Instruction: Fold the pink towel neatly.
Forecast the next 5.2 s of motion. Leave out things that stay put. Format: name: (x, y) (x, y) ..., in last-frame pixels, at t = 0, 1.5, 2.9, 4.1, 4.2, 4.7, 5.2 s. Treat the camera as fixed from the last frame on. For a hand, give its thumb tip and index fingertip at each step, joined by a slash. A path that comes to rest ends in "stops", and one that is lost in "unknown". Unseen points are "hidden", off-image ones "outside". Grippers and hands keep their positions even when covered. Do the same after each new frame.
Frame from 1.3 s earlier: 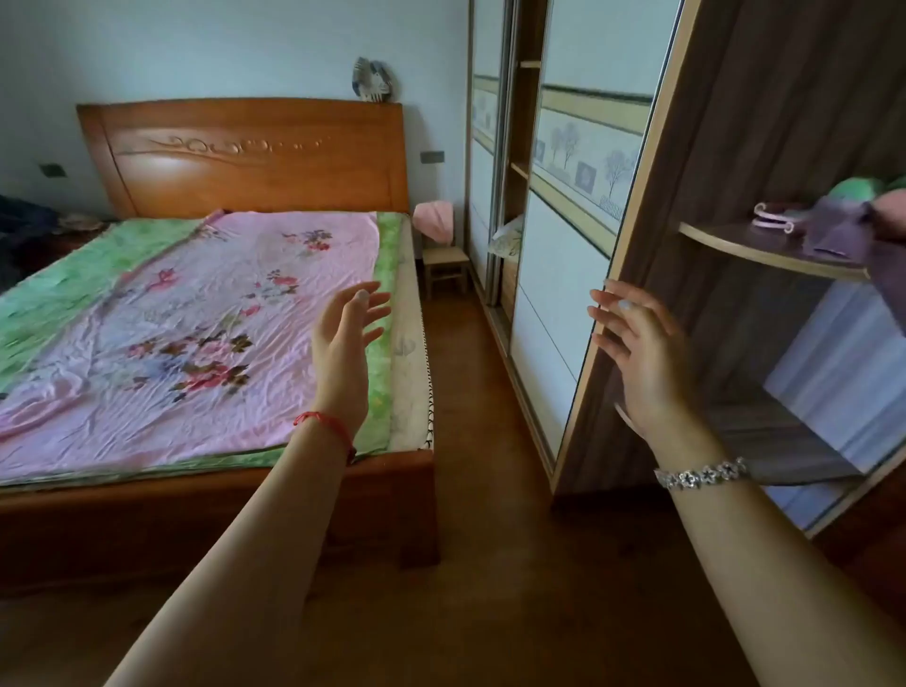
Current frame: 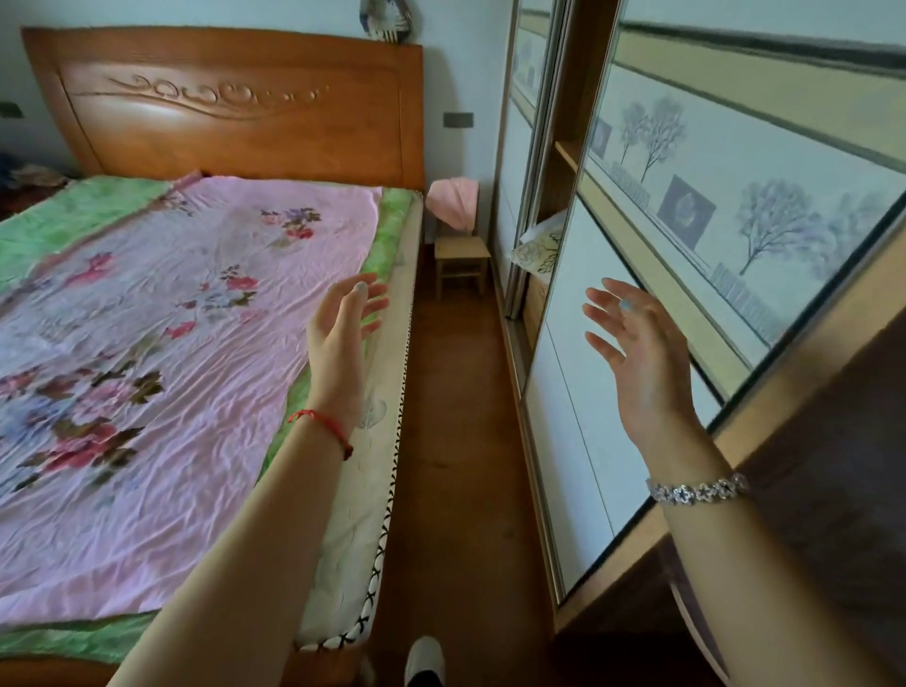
left hand: (365, 289)/(382, 280) (440, 135)/(445, 133) (438, 99)/(441, 99) (437, 138)/(440, 138) (439, 150)/(443, 150) (443, 191)/(446, 189) (443, 192)/(445, 191)
right hand: (616, 300)/(601, 283) (531, 137)/(526, 133) (493, 97)/(489, 96) (478, 134)/(477, 133) (478, 146)/(476, 145) (477, 190)/(475, 187) (472, 193)/(471, 190)

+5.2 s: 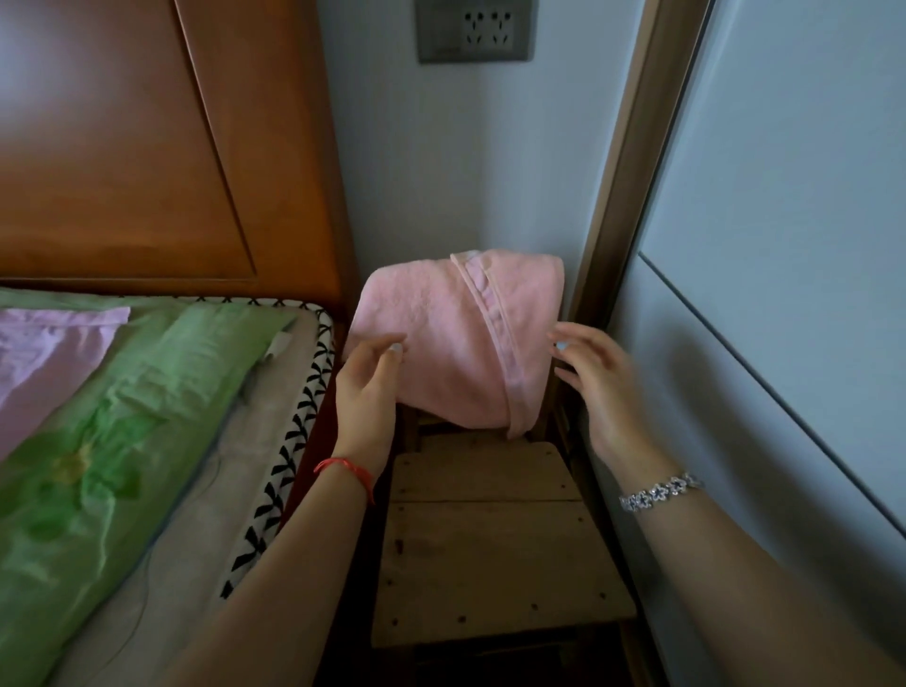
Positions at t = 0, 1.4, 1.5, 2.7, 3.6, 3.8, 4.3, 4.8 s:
pink towel: (460, 336) (466, 378) (468, 389) (469, 417) (477, 459) (476, 499) (484, 553) (484, 562)
left hand: (397, 343)/(409, 332) (420, 355)/(415, 364) (442, 376)/(456, 392) (413, 318)/(426, 295) (406, 417)/(371, 352) (395, 458)/(400, 451) (420, 555)/(415, 513) (421, 471)/(379, 450)
right hand: (555, 342)/(548, 326) (511, 356)/(506, 341) (509, 372)/(502, 351) (552, 474)/(555, 490) (562, 458)/(568, 371) (596, 448)/(581, 405) (584, 519)/(577, 504) (532, 504)/(539, 457)

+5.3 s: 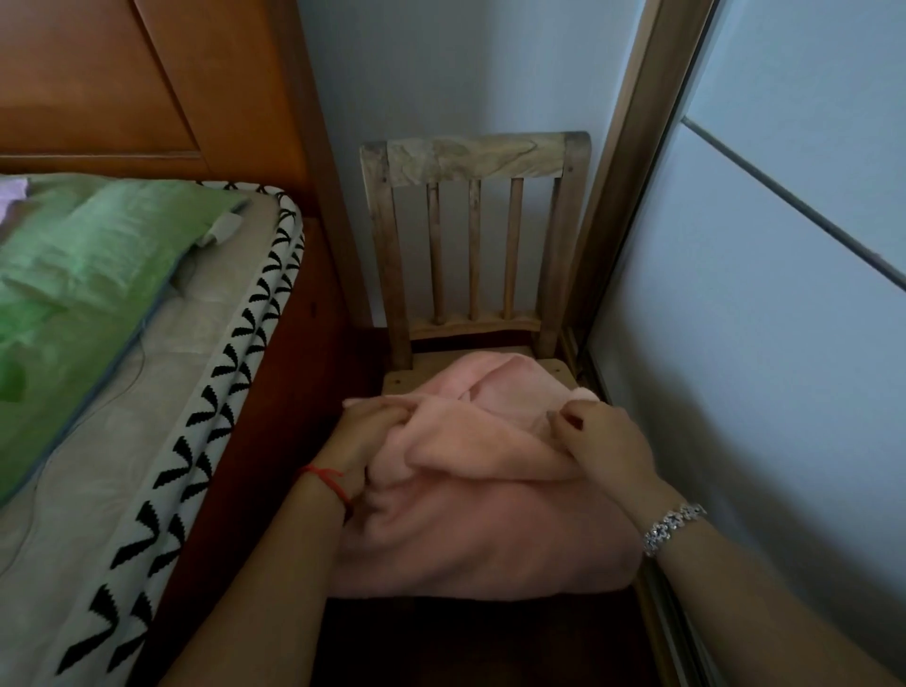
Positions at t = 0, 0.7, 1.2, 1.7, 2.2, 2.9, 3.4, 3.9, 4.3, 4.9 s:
left hand: (410, 412)/(420, 404) (416, 411)/(410, 418) (424, 452)/(425, 452) (417, 431)/(429, 426) (425, 401)/(423, 400) (459, 331)/(483, 324) (464, 338)/(472, 342) (464, 328)/(476, 359) (450, 333)/(450, 327) (429, 320)/(437, 306)
right hand: (547, 410)/(556, 432) (588, 371)/(585, 365) (567, 425)/(582, 460) (545, 442)/(566, 426) (588, 416)/(582, 422) (468, 374)/(479, 334) (484, 380)/(480, 324) (475, 377)/(501, 337) (460, 404)/(462, 376) (484, 379)/(505, 392)

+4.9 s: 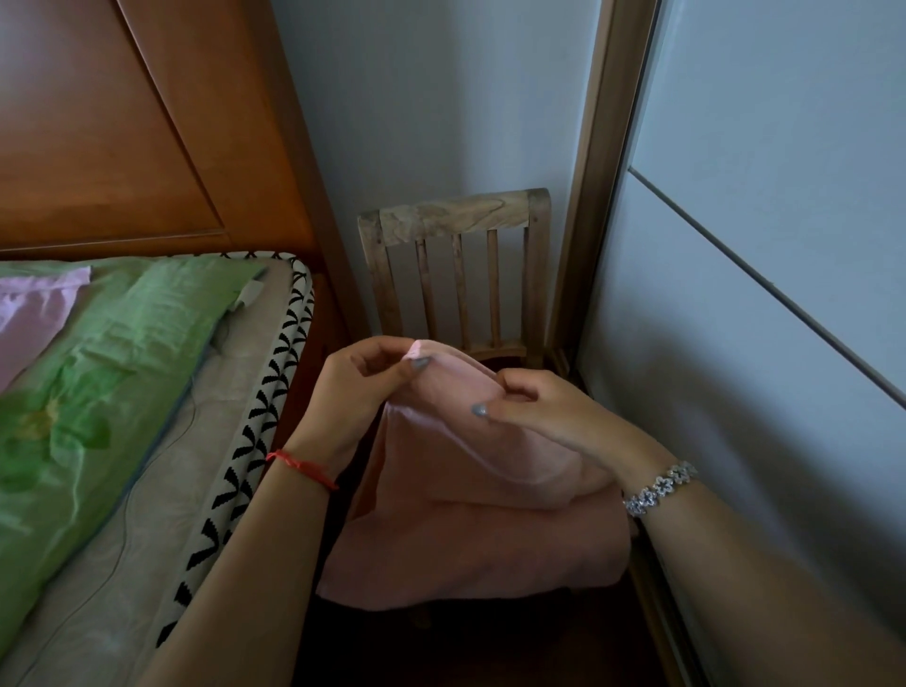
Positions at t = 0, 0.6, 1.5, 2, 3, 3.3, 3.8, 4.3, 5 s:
pink towel: (470, 489) (451, 485) (460, 483) (461, 496) (486, 440) (479, 412) (487, 297) (504, 442) (505, 452)
left hand: (421, 360)/(427, 348) (376, 336)/(383, 327) (352, 338)/(365, 334) (365, 384)/(377, 383) (326, 308)/(323, 303) (332, 285)/(332, 286) (310, 253)/(316, 247) (353, 401)/(359, 405) (374, 395)/(373, 390)
right hand: (468, 404)/(486, 414) (517, 479)/(516, 466) (573, 420)/(575, 434) (525, 432)/(528, 447) (631, 289)/(632, 306) (627, 248)/(622, 257) (673, 200)/(676, 215) (645, 367)/(635, 384) (624, 392)/(626, 383)

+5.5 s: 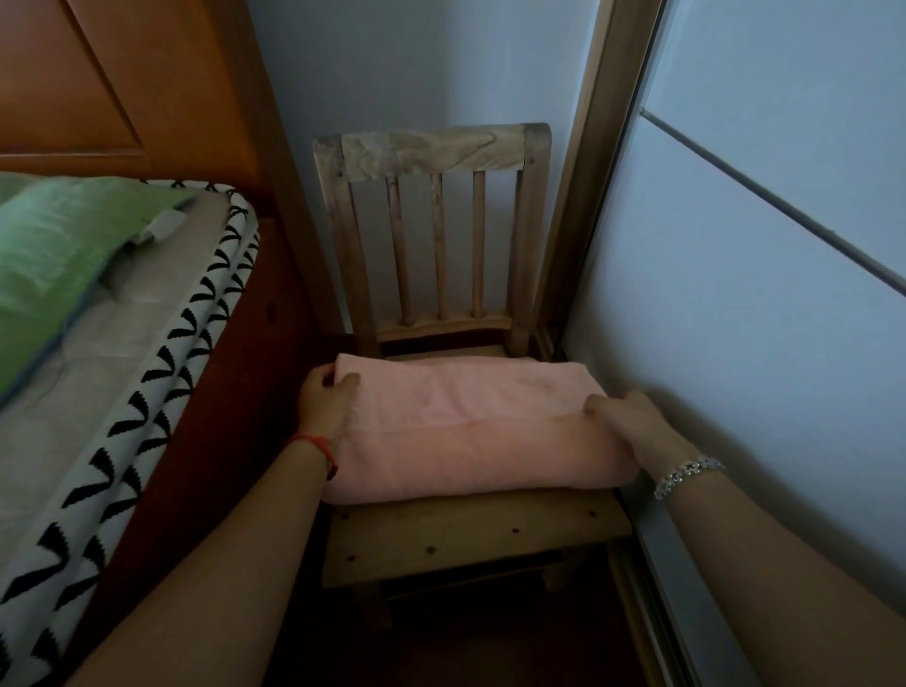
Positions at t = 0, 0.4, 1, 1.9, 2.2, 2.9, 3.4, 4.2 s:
pink towel: (474, 428) (468, 417) (466, 424) (478, 442) (486, 424) (484, 432) (438, 436) (407, 433)
left hand: (352, 369)/(340, 361) (330, 389)/(331, 371) (344, 421)/(337, 420) (344, 419)/(340, 429) (354, 403)/(362, 402) (493, 434)/(497, 404) (360, 370)/(384, 380) (353, 418)/(341, 393)
right hand: (584, 401)/(608, 398) (603, 375)/(592, 378) (581, 408)/(587, 402) (604, 417)/(627, 426) (615, 364)/(619, 370) (595, 383)/(602, 370) (476, 339)/(478, 315) (467, 371)/(446, 354)

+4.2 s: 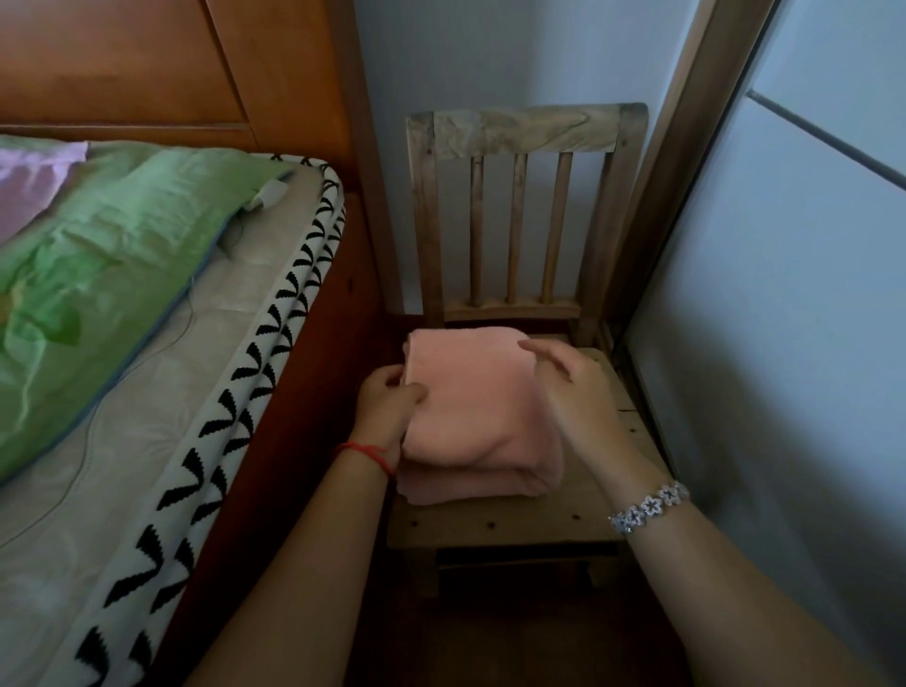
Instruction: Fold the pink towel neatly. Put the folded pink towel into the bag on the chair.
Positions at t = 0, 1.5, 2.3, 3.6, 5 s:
pink towel: (474, 411) (468, 419) (490, 380) hidden hidden
left hand: (422, 391)/(410, 367) (423, 396)/(398, 369) (433, 367)/(419, 357) unknown
right hand: (542, 353)/(519, 336) (506, 393)/(530, 388) (527, 345)/(524, 364) unknown

